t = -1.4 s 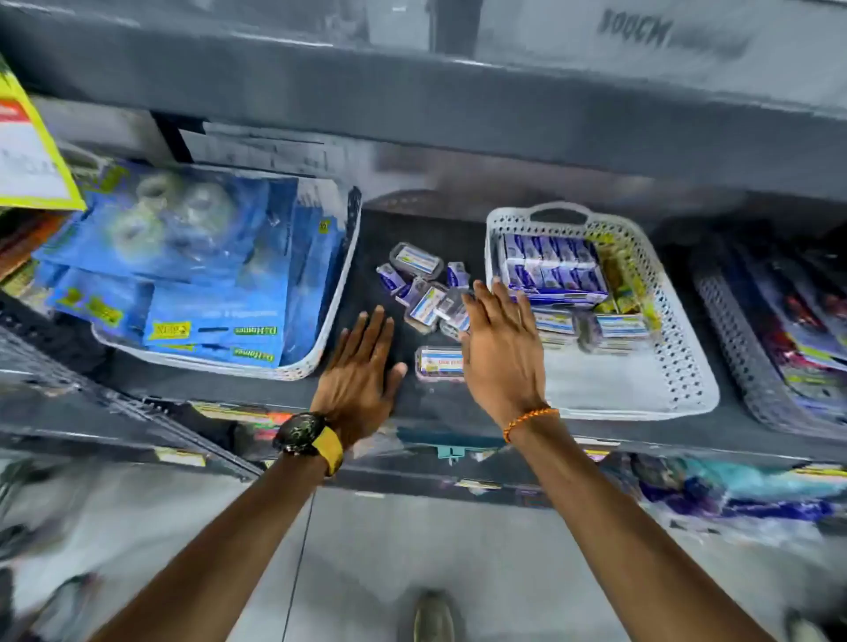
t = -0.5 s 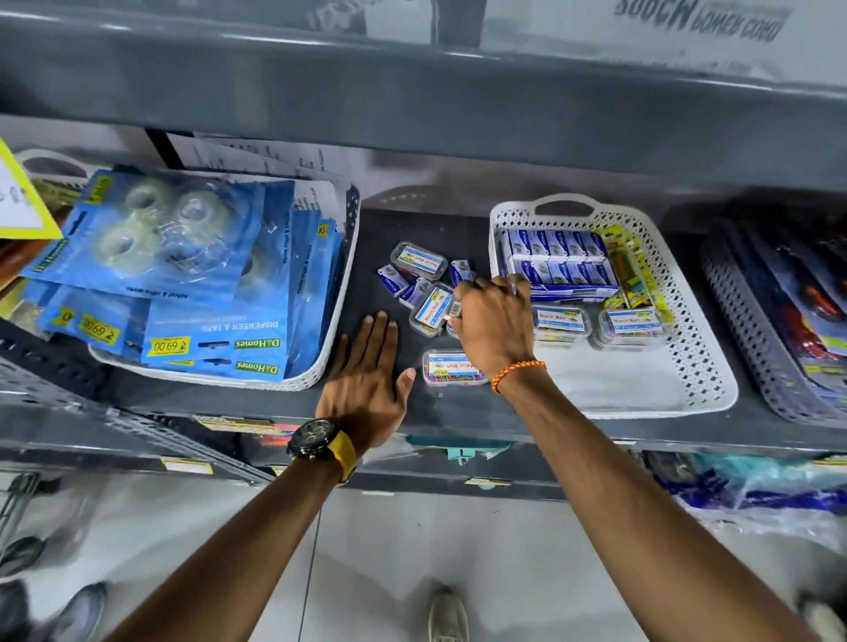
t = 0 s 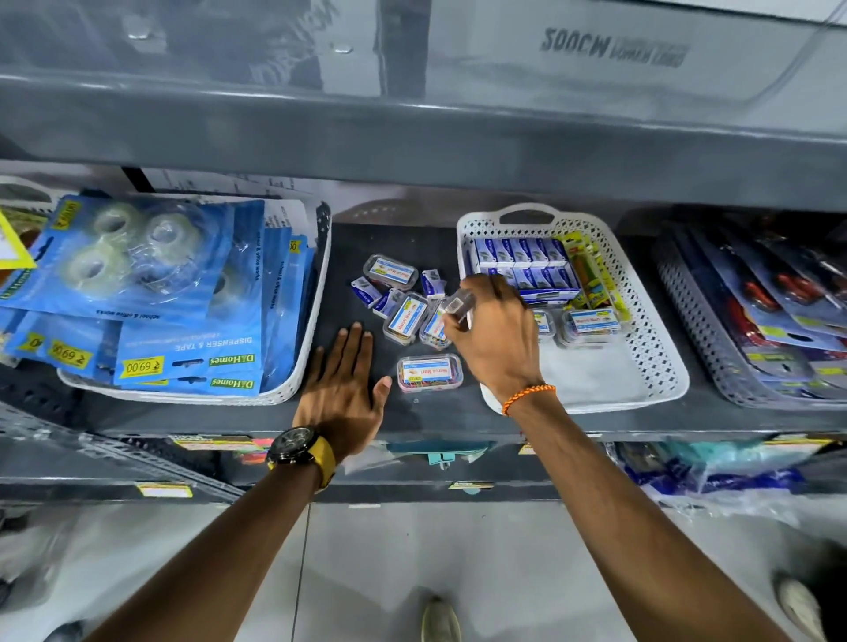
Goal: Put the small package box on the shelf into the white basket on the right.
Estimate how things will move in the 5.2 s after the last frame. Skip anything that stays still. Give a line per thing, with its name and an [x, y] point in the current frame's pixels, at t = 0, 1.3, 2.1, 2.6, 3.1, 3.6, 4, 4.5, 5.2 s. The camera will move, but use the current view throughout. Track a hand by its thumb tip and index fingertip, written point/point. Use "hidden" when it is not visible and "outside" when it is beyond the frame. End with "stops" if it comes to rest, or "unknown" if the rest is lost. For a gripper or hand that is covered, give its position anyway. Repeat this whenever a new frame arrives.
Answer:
small blue and white staple box: [458, 303] [495, 266] [491, 274] [493, 282] stops
small blue and white staple box: [433, 283] [433, 283] [433, 283] [433, 283] [433, 283] [440, 262] [524, 271] [513, 277] [511, 279]
right hand: [448, 316]/[464, 288] [504, 291]/[495, 262] [515, 285]/[491, 265] [508, 277]/[495, 289] [446, 275]/[432, 267] [445, 273]/[442, 251] [525, 288]/[524, 258] [518, 279]/[511, 271] [444, 289]/[449, 283]

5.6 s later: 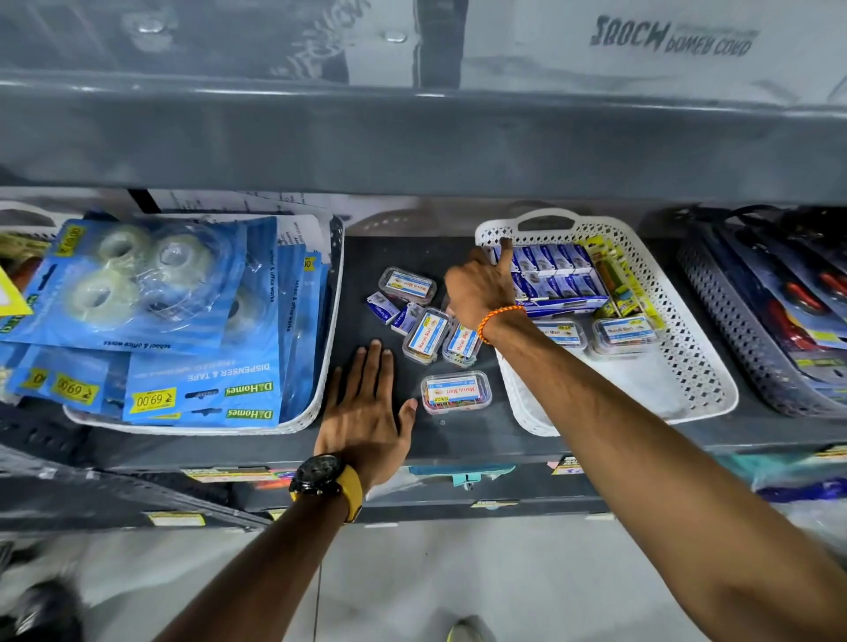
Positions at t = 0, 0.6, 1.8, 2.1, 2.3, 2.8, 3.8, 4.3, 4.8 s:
small blue and white staple box: [453, 307] [536, 280] [566, 279] [559, 289] stops
small blue and white staple box: [406, 319] [406, 319] [406, 319] [406, 319] [406, 319] [407, 304] [577, 282] stops
right hand: [462, 300]/[460, 297] [529, 280]/[524, 268] [552, 293]/[543, 286] [445, 314]/[448, 303] [398, 325]/[426, 313] [393, 318]/[415, 298] [578, 298]/[574, 277] [408, 316]/[393, 290] [396, 313]/[366, 295]

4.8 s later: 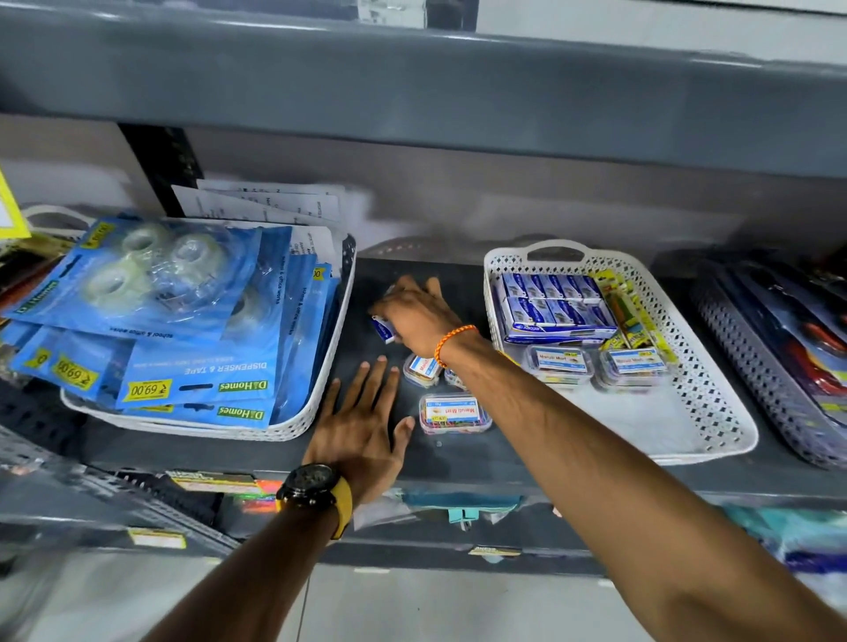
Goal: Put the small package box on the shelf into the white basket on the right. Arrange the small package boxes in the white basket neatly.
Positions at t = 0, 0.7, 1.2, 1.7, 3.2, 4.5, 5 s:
small blue and white staple box: [384, 327] [570, 294] [603, 312] stops
clear plastic pin box with label: [455, 413] [455, 413] [455, 413] [455, 413] [585, 369] [580, 438] [580, 438]
clear plastic pin box with label: [455, 377] [455, 377] [455, 377] [455, 377] [455, 377] [470, 374] [454, 358]
right hand: [400, 329]/[372, 310] [583, 307]/[562, 289] [620, 333]/[599, 303] [619, 328]/[603, 313] [580, 400]/[578, 345] [441, 382]/[462, 325] [437, 389]/[461, 326]

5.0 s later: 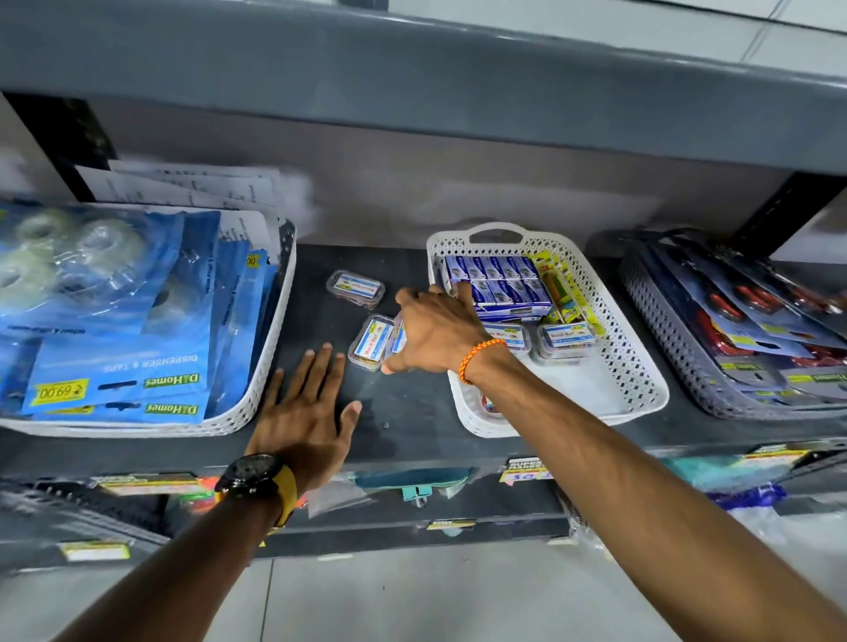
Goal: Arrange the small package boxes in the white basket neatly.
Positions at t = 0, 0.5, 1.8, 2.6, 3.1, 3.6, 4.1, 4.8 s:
clear plastic pin box with label: [398, 342] [497, 341] [516, 385] [515, 388] [518, 390] stops
clear plastic pin box with label: [373, 342] [373, 342] [373, 342] [373, 342] [373, 342] [373, 330] [571, 332] [571, 392]
right hand: [383, 373]/[405, 310] [477, 341]/[529, 310] [532, 424]/[526, 374] [526, 425]/[519, 370] [385, 357]/[397, 303] [364, 361]/[387, 315] [549, 329]/[582, 304] [548, 385]/[605, 391]

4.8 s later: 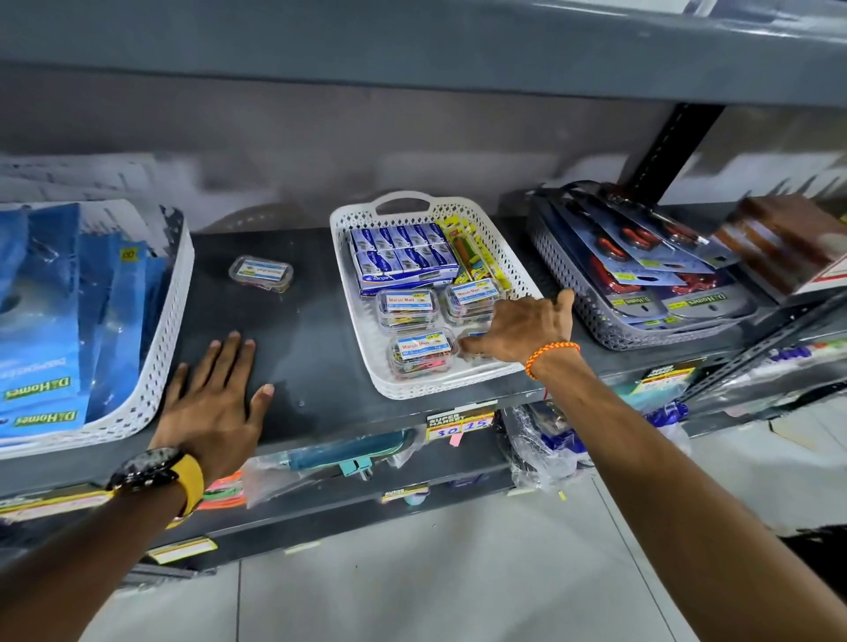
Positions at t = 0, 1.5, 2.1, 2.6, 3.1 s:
clear plastic pin box with label: [261, 273] [254, 274] [386, 242] [495, 336] [493, 332]
left hand: [263, 386]/[244, 340] [262, 387]/[246, 346] [267, 388]/[259, 350] [308, 393]/[287, 347] [308, 392]/[288, 348]
right hand: [452, 341]/[507, 339] [267, 281]/[264, 256] [401, 269]/[387, 213] [512, 358]/[489, 323] [509, 354]/[483, 318]

